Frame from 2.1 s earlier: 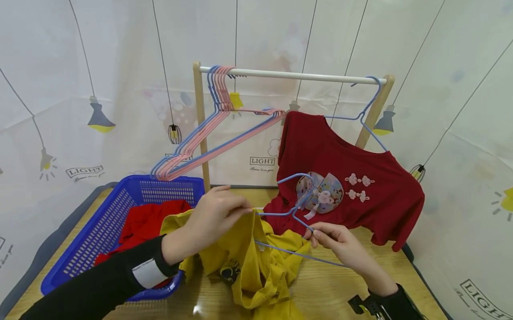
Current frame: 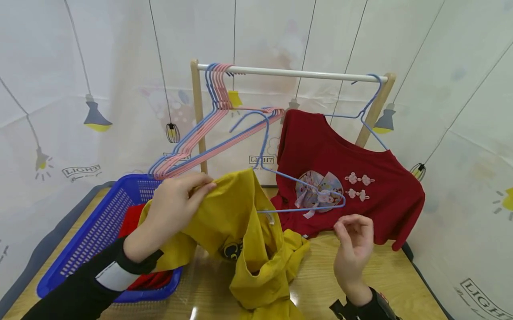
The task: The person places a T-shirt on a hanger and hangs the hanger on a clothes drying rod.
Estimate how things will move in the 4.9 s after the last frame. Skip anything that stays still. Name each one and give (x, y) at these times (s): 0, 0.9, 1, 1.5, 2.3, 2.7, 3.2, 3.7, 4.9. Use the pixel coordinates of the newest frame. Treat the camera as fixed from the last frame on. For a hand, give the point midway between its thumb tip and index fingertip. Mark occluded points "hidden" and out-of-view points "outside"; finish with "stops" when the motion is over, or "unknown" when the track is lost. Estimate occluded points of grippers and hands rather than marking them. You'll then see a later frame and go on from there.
yellow printed T-shirt: (240, 240) (224, 228) (224, 228) (233, 227) (238, 232) (239, 234) (238, 238) (240, 243) (247, 246)
blue wire hanger: (263, 171) (226, 144) (224, 145) (212, 159) (213, 173) (218, 179) (224, 183) (242, 193) (240, 188)
left hand: (218, 186) (188, 170) (186, 172) (176, 182) (172, 190) (179, 197) (185, 201) (200, 210) (203, 208)
right hand: (331, 216) (269, 226) (274, 225) (310, 203) (324, 201) (331, 201) (316, 196) (300, 196) (297, 206)

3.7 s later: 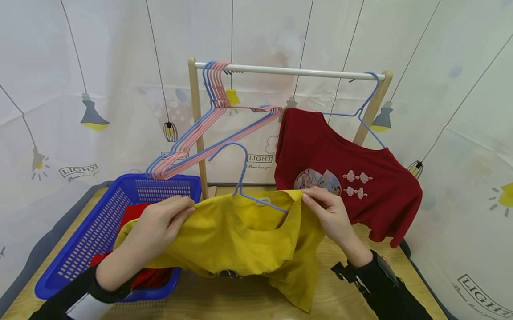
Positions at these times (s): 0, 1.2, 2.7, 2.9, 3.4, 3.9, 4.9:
yellow printed T-shirt: (239, 242) (245, 244) (259, 237) (260, 237) (267, 235) (264, 236) (263, 246)
blue wire hanger: (240, 192) (238, 187) (303, 167) (304, 167) (301, 166) (291, 170) (262, 181)
left hand: (198, 209) (201, 207) (177, 215) (184, 219) (204, 252) (199, 200) (215, 199)
right hand: (299, 194) (295, 204) (345, 194) (347, 193) (344, 193) (335, 194) (335, 197)

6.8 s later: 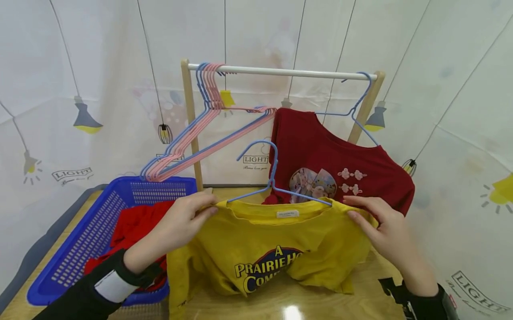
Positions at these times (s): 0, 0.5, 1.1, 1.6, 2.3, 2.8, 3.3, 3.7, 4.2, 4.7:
yellow printed T-shirt: (270, 249) (269, 249) (273, 247) (274, 245) (273, 248) (273, 244) (274, 246) (276, 249) (277, 253) (283, 252)
blue wire hanger: (272, 187) (275, 188) (295, 179) (299, 177) (281, 184) (272, 180) (274, 182) (283, 188) (287, 187) (300, 186)
left hand: (221, 208) (222, 204) (198, 210) (205, 206) (223, 203) (217, 199) (219, 202) (224, 206) (228, 204) (221, 196)
right hand: (345, 204) (333, 207) (348, 201) (349, 200) (336, 207) (361, 217) (363, 218) (342, 216) (335, 218) (349, 218)

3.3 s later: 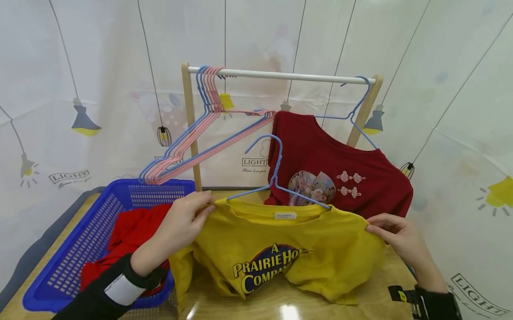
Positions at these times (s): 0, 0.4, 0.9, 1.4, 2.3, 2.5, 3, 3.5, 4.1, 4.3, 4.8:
yellow printed T-shirt: (274, 249) (276, 252) (277, 256) (283, 256) (304, 227) (309, 222) (313, 205) (305, 188) (301, 194) stops
blue wire hanger: (274, 185) (283, 191) (287, 190) (300, 189) (334, 161) (341, 150) (345, 128) (341, 116) (330, 117) stops
left hand: (218, 205) (224, 209) (228, 207) (221, 199) (155, 223) (153, 227) (150, 229) (154, 232) stops
right hand: (362, 220) (341, 219) (334, 221) (348, 221) (370, 206) (373, 198) (372, 175) (366, 157) (358, 159) stops

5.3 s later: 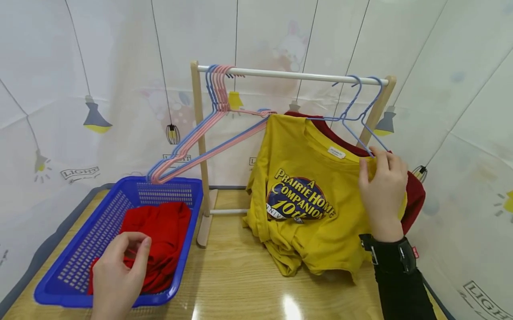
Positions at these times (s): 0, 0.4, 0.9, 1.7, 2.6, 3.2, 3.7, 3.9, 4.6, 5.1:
pink wire hanger: hidden hidden (222, 126) (222, 129) (232, 113) (232, 108) (243, 145) (251, 164) (278, 217) (295, 223)
left hand: (155, 235) (147, 239) (135, 245) (140, 244) (145, 245) (147, 245) (150, 245) (152, 245) (152, 242) (131, 215)
right hand: (360, 154) (296, 140) (217, 135) (209, 132) (216, 111) (219, 106) (230, 143) (239, 167) (272, 215) (299, 224)

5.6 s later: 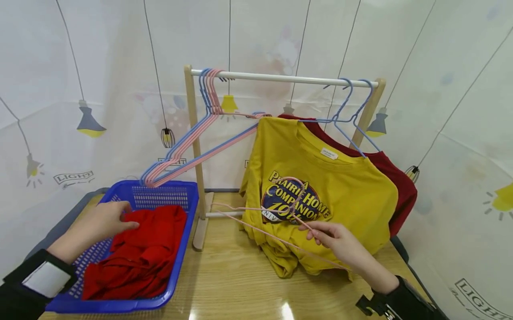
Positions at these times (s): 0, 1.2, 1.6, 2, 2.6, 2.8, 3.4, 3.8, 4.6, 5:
pink wire hanger: (287, 224) (303, 222) (306, 223) (310, 222) (313, 220) (314, 220) (330, 211) (336, 213) (329, 216) (329, 219)
bright red shirt: (140, 252) (140, 252) (142, 257) (143, 249) (142, 239) (137, 238) (230, 251) (287, 255) (279, 253) (277, 264)
left hand: (141, 218) (162, 244) (159, 242) (149, 221) (139, 208) (134, 200) (207, 197) (256, 213) (244, 220) (244, 238)
right hand: (304, 224) (318, 227) (321, 228) (325, 227) (328, 225) (329, 224) (344, 218) (351, 221) (345, 223) (344, 227)

